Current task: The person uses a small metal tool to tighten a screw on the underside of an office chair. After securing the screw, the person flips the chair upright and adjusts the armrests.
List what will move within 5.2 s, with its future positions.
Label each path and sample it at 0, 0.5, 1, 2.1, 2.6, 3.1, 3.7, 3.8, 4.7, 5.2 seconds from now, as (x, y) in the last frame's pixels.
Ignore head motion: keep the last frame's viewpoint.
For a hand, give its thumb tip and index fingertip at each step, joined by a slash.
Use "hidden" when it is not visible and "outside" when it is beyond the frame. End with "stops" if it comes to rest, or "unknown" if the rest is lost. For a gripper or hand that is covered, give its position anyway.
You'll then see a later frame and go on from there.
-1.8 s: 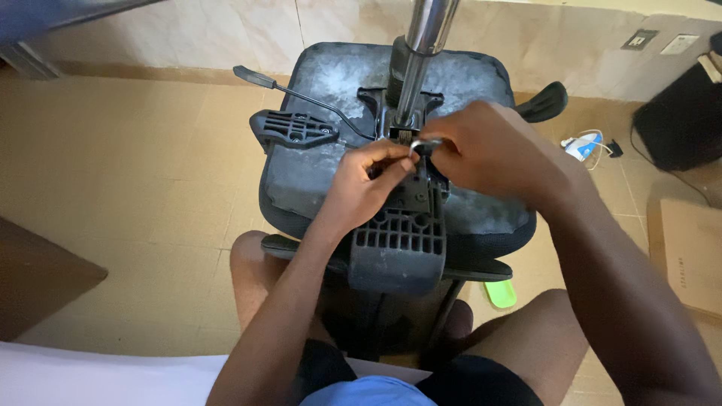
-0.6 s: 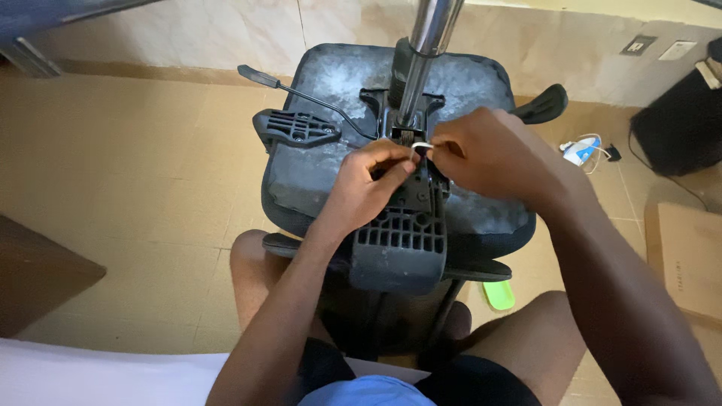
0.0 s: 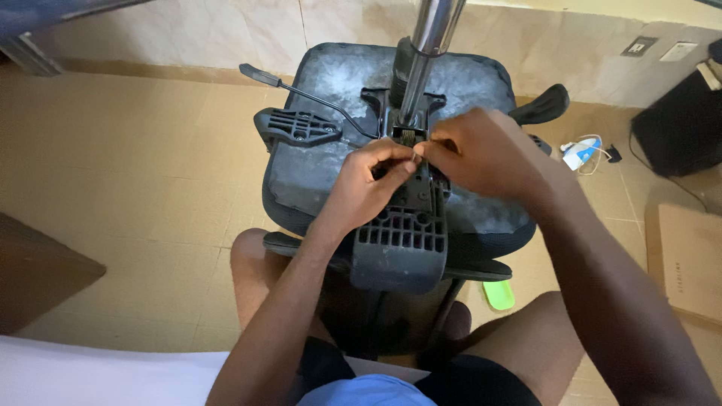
silver L-shaped hex key: (417, 156) (419, 146) (417, 150) (431, 190) (429, 182) (430, 185) (428, 182) (419, 202) (399, 165) (417, 157)
left hand: (411, 166)/(414, 159) (413, 158)/(414, 149) (419, 166)/(424, 153) (385, 190)/(374, 171) (397, 197)/(379, 166) (395, 200)/(363, 174) (395, 196)/(364, 168) (395, 195)/(377, 169) (388, 202)/(379, 184) (409, 198)/(397, 166)
right hand: (425, 148)/(444, 156) (424, 133)/(421, 142) (425, 159)/(417, 148) (438, 191)/(437, 195) (434, 186)/(427, 176) (441, 188)/(427, 177) (435, 189)/(428, 189) (420, 187)/(409, 180) (411, 176)/(431, 181) (421, 170)/(424, 157)

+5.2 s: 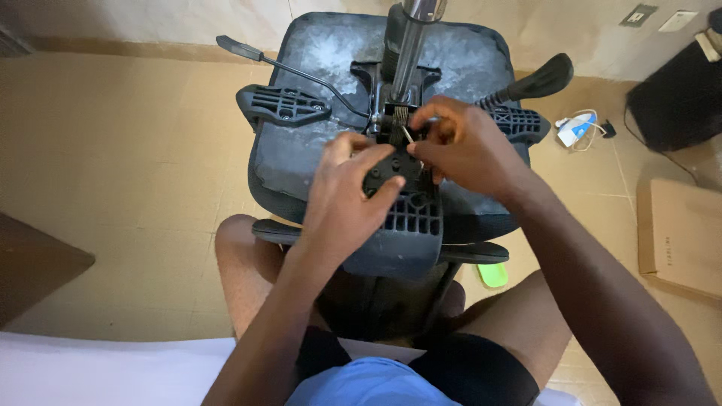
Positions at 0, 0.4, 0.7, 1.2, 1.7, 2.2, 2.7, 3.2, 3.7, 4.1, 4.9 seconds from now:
silver L-shaped hex key: (410, 138) (408, 148) (410, 148) (428, 126) (427, 161) (420, 165) (420, 171) (421, 164) (418, 164) (421, 166) (422, 138)
left hand: (401, 181)/(389, 147) (412, 180)/(405, 163) (415, 170)/(409, 167) (424, 136)/(417, 136) (386, 173)/(392, 148) (384, 177)/(388, 154) stops
right hand: (414, 152)/(418, 138) (422, 149)/(403, 150) (414, 161)/(405, 151) (425, 130)/(417, 111) (440, 167)/(427, 155) (436, 170)/(415, 158) (418, 178)/(430, 181) (428, 168)/(415, 157) (426, 168)/(415, 156) (433, 171)/(415, 159) (434, 150)/(436, 147)

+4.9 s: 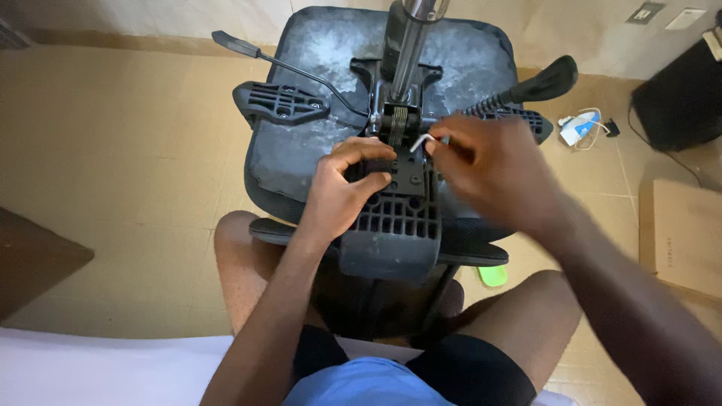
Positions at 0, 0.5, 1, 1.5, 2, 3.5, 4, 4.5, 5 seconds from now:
silver L-shaped hex key: (424, 139) (424, 167) (424, 169) (421, 147) (419, 168) (431, 138) (434, 165) (381, 161) (379, 169)
left hand: (388, 178)/(390, 157) (388, 179)/(392, 158) (389, 180)/(392, 158) (388, 179)/(391, 157) (387, 180)/(390, 159) (389, 178)/(390, 158) (384, 182)/(388, 156) (359, 174)/(357, 137) (365, 172)/(362, 135)
right hand: (436, 151)/(439, 147) (435, 171)/(421, 161) (431, 175)/(423, 165) (434, 160)/(435, 150) (435, 173)/(423, 158) (432, 145)/(443, 151) (444, 172)/(430, 159) (390, 167)/(378, 156) (389, 170)/(377, 167)

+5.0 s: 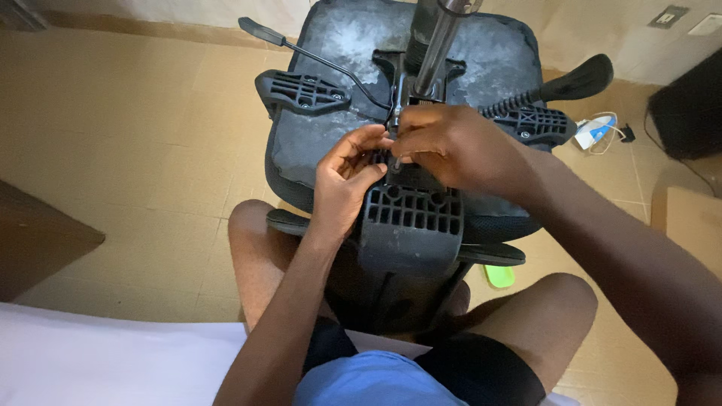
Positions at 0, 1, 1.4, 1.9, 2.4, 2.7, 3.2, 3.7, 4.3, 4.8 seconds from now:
silver L-shaped hex key: (399, 161) (416, 147) (405, 144) (404, 137) (407, 136) (401, 142) (408, 134) (395, 137) (404, 139) (395, 132)
left hand: (384, 165)/(381, 127) (382, 162)/(393, 151) (390, 158)/(400, 150) (396, 161)/(401, 154) (397, 161)/(401, 155) (394, 161)/(402, 158) (404, 166)/(403, 158) (394, 159)/(400, 152) (399, 161)/(399, 152) (402, 159)/(407, 157)
right hand: (409, 163)/(397, 159) (414, 124)/(410, 112) (402, 130)/(401, 118) (416, 142)/(403, 121) (427, 146)/(398, 122) (402, 141)/(403, 137) (411, 107)/(415, 122) (412, 153)/(386, 136) (399, 159)/(424, 165) (409, 137)/(399, 131)

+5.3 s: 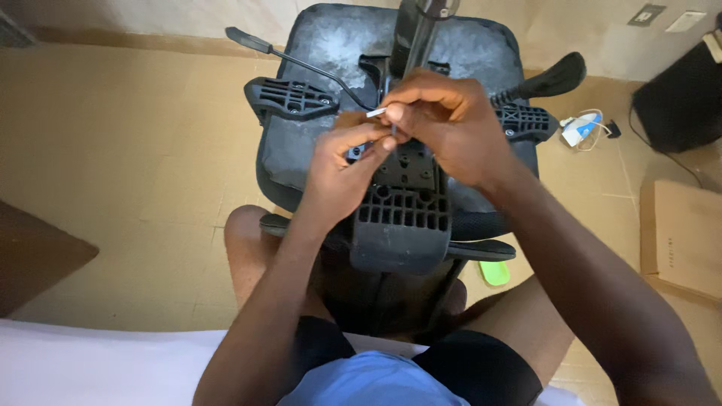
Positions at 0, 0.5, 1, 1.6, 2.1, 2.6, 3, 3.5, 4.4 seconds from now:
silver L-shaped hex key: (384, 114) (427, 145) (410, 145) (408, 151) (406, 148) (410, 162) (407, 146) stops
left hand: (395, 144)/(396, 134) (392, 162)/(397, 146) (392, 163)/(400, 148) (391, 161)/(399, 147) (392, 161)/(398, 148) (391, 161)/(397, 147) (390, 162)/(396, 151) (391, 164)/(395, 151) (359, 145)/(363, 123)
right hand: (393, 110)/(381, 108) (433, 144)/(429, 138) (421, 147)/(417, 139) (412, 141)/(419, 148) (415, 149)/(411, 145) (404, 142)/(414, 141) (424, 142)/(418, 143) (427, 153)/(416, 152) (414, 150)/(410, 142)

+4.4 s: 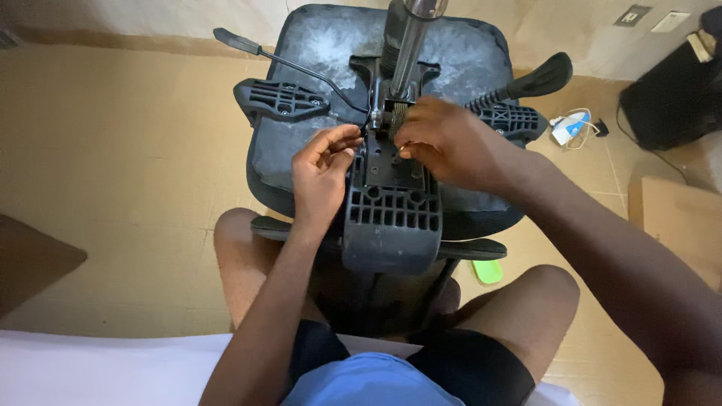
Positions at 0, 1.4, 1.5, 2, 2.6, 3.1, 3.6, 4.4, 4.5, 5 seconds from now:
silver L-shaped hex key: (399, 152) (391, 150) (405, 138) (432, 164) (424, 162) (421, 165) (436, 134) (401, 146) (402, 146) (396, 149)
left hand: (352, 151)/(356, 129) (364, 157)/(368, 142) (371, 161)/(377, 143) (404, 194)/(406, 162) (394, 193)/(402, 166) (389, 186)/(400, 165) (380, 187)/(389, 157) (374, 185)/(367, 141) stops
right hand: (407, 156)/(403, 148) (393, 150)/(405, 145) (418, 140)/(423, 142) (440, 171)/(433, 158) (438, 167)/(419, 155) (431, 176)/(438, 178) (437, 145)/(445, 143) (413, 152)/(401, 140) (413, 151)/(404, 142) (397, 143)/(411, 146)

